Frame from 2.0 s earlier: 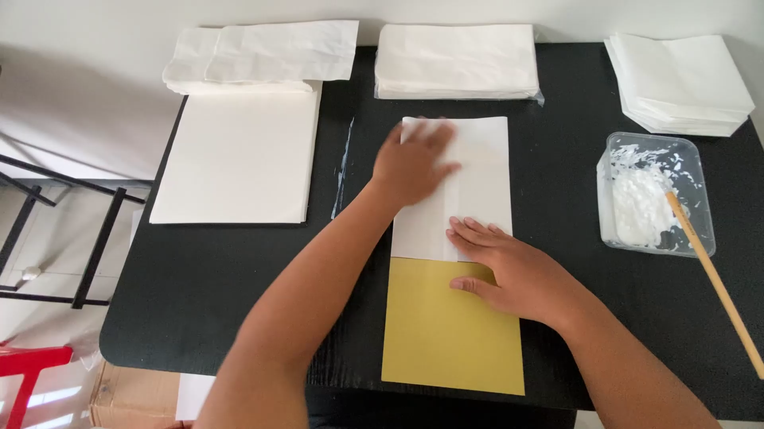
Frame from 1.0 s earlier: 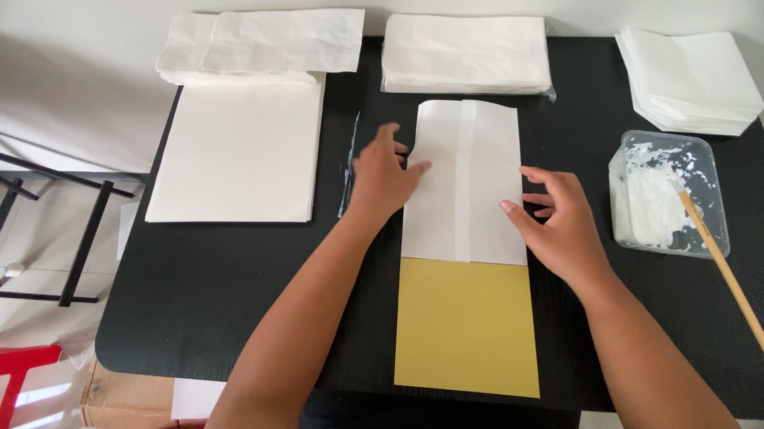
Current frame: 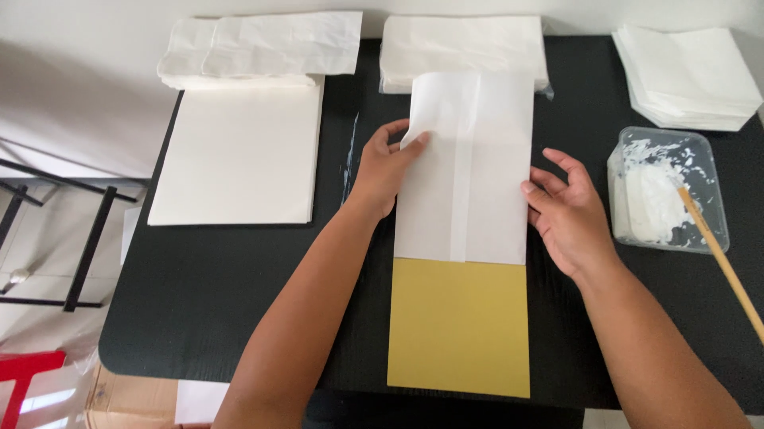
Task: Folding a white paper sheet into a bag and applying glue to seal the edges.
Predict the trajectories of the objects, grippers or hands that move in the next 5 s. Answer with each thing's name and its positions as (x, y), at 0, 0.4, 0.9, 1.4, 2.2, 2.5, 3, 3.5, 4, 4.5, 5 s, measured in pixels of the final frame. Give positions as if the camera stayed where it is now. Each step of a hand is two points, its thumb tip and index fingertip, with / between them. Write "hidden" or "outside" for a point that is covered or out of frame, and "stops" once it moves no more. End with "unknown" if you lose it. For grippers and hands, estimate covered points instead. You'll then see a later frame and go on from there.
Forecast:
white paper bag wrapped around a yellow card: (462, 223) (465, 229) (478, 242) (485, 245) (485, 254) (482, 257) (485, 243) (479, 231) (474, 238) (481, 247) (460, 239)
left hand: (428, 135)/(408, 124) (411, 102)/(412, 96) (400, 127)/(396, 139) (419, 156)/(411, 155) (395, 202)/(396, 188) (389, 175)/(381, 171) (402, 103)/(384, 97) (397, 134)/(379, 107) (484, 260)/(477, 191) (484, 262)/(490, 201) (460, 235)/(460, 177)
right hand: (523, 186)/(545, 153) (526, 191)/(541, 152) (525, 196)/(532, 155) (526, 198)/(533, 154) (523, 203)/(526, 155) (521, 205)/(521, 156) (531, 191)/(536, 150) (532, 189)/(546, 148) (512, 194)/(524, 158) (502, 202)/(502, 177) (489, 178)/(507, 153)

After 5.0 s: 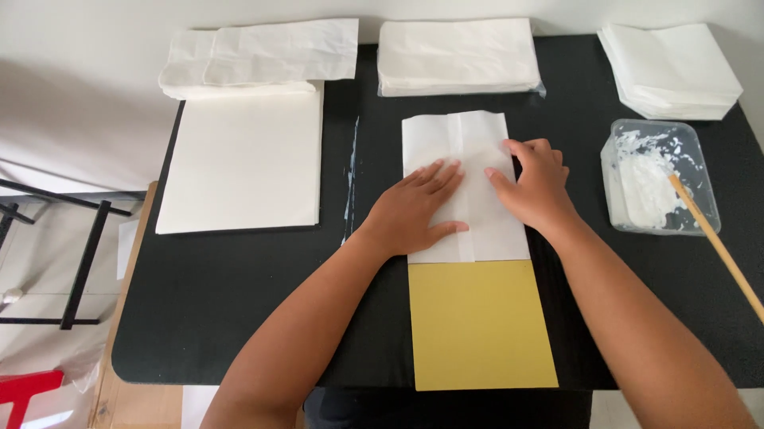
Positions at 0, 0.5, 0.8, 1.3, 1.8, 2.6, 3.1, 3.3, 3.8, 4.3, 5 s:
white paper bag wrapped around a yellow card: (466, 234) (456, 223) (457, 223) (454, 228) (454, 229) (452, 231) (449, 235) stops
left hand: (467, 229)/(463, 174) (430, 174)/(415, 152) (422, 174)/(402, 151) (419, 164)/(405, 141) (433, 162)/(418, 133) (435, 162)/(419, 122) (438, 162)/(432, 121) (428, 163)/(422, 119) (408, 169)/(412, 153) (409, 176)/(422, 159) (419, 179)/(427, 163)
right hand: (491, 174)/(506, 149) (486, 161)/(489, 148) (487, 159)/(493, 141) (477, 160)/(480, 139) (469, 163)/(478, 130) (462, 168)/(477, 132) (465, 159)/(478, 131) (467, 165)/(476, 148) (478, 163)/(475, 150) (483, 170)/(477, 156) (483, 175)/(477, 157)

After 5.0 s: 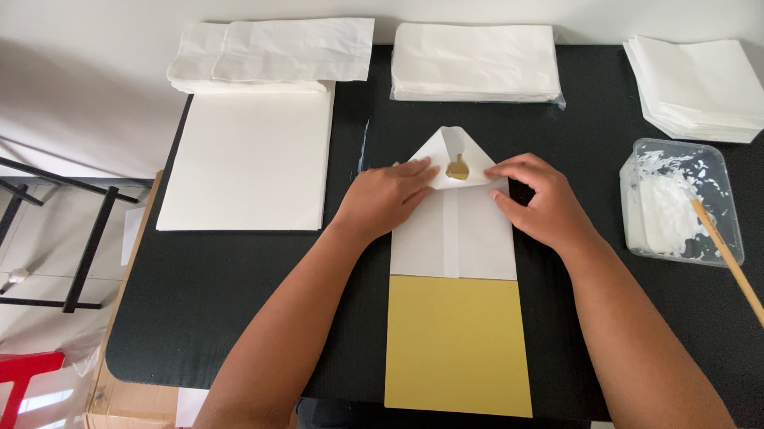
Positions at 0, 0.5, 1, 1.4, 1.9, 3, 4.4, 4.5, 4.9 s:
left hand: (427, 190)/(437, 174) (420, 195)/(437, 180) (458, 206)/(454, 195) (463, 214)/(452, 209) (455, 218)/(441, 218) (442, 211)/(455, 206) (454, 204)/(454, 164) (441, 198)/(452, 164) (437, 194)/(447, 164)
right hand: (495, 190)/(489, 171) (492, 199)/(481, 176) (489, 201)/(483, 187) (489, 187)/(487, 182) (482, 187)/(484, 183) (451, 267)/(458, 218) (453, 242)/(456, 201) (454, 243)/(457, 207) (438, 256)/(441, 215)

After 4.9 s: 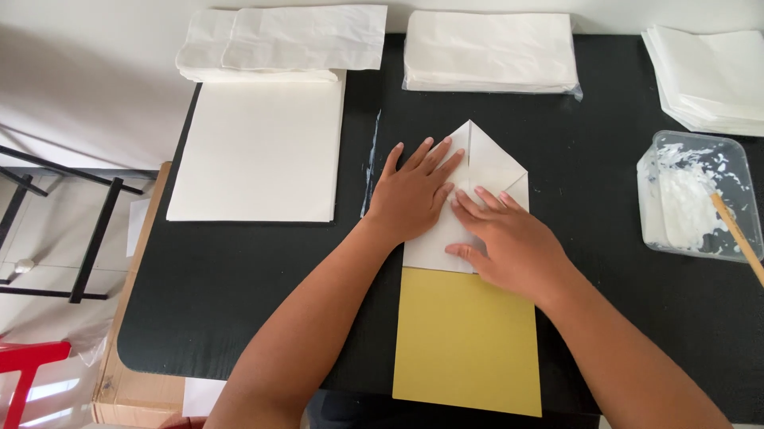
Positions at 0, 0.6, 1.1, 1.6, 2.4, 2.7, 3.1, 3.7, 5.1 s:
left hand: (449, 186)/(460, 155) (449, 186)/(461, 154) (450, 186)/(461, 154) (437, 174)/(438, 141) (461, 190)/(475, 167) (487, 196)/(498, 166) (499, 160)/(504, 131) (480, 245)/(486, 201) (450, 231)/(450, 198)
right hand: (451, 248)/(453, 207) (471, 262)/(474, 221) (473, 251)/(462, 226) (470, 251)/(459, 227) (496, 224)/(497, 193) (502, 224)/(502, 191) (512, 225)/(508, 195) (512, 225)/(508, 193) (506, 225)/(495, 194)

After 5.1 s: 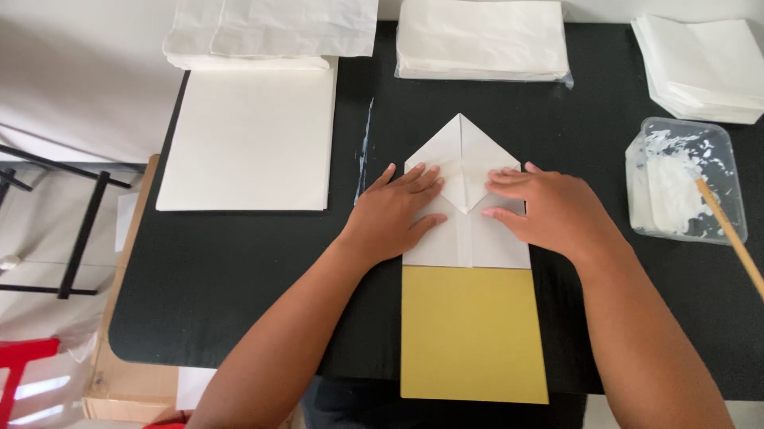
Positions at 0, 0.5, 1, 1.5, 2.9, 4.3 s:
left hand: (444, 218)/(443, 185) (440, 212)/(439, 199) (446, 201)/(449, 184) (447, 206)/(448, 190) (444, 177)/(447, 165) (434, 194)/(446, 179)
right hand: (499, 211)/(488, 181) (471, 223)/(476, 214) (470, 200)/(469, 194) (469, 201)/(469, 200) (469, 161)/(468, 160) (470, 179)/(465, 170)

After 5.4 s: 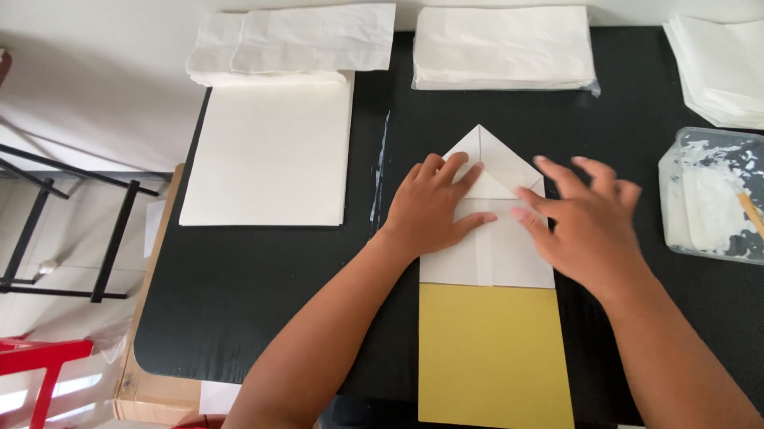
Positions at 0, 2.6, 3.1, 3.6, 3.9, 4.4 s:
right hand: (520, 214)/(516, 198) (524, 212)/(525, 199) (520, 213)/(524, 202) (523, 217)/(520, 205) (527, 221)/(526, 200) (504, 227)/(495, 199)

